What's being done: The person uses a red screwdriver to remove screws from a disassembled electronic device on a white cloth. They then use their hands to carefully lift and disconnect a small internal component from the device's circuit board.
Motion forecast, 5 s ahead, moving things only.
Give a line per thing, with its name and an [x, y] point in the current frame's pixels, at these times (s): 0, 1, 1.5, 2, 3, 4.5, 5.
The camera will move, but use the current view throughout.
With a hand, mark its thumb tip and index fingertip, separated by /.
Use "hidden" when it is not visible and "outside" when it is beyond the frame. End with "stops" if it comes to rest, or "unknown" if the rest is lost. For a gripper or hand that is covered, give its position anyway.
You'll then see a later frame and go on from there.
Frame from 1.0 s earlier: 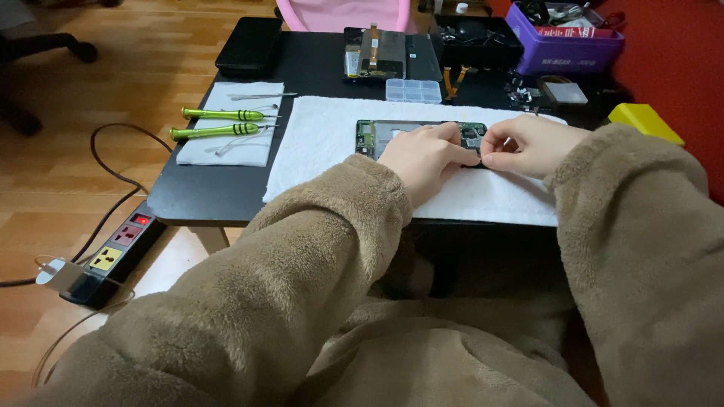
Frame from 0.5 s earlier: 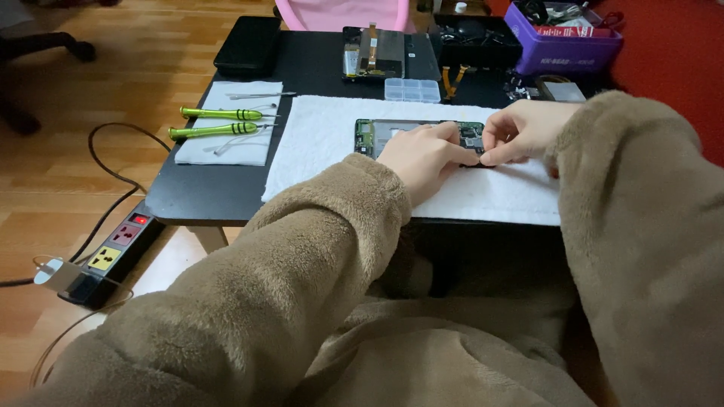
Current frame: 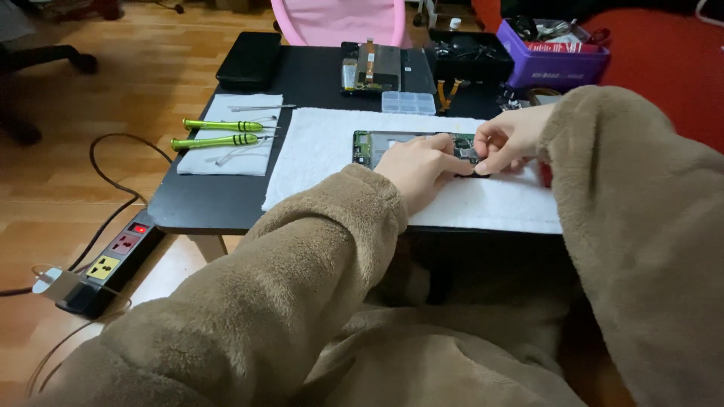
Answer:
left hand: [452, 170]/[471, 174] [451, 169]/[469, 174] [452, 167]/[472, 168] [449, 169]/[466, 174] [451, 174]/[459, 176] [467, 159]/[460, 171] [467, 168]/[463, 169]
right hand: [480, 175]/[481, 157] [482, 173]/[479, 160] [481, 175]/[478, 173] [478, 166]/[475, 167] [473, 167]/[477, 171] [494, 174]/[482, 168] [490, 174]/[480, 168]

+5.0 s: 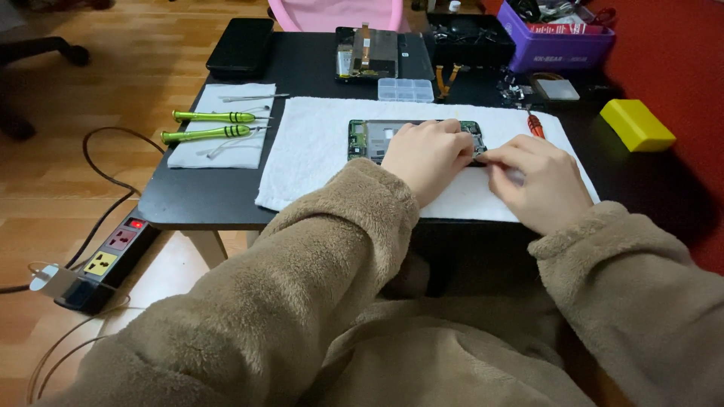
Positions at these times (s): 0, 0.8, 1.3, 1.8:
left hand: [466, 157]/[462, 159] [453, 156]/[447, 156] [461, 155]/[456, 148] [456, 157]/[454, 145]

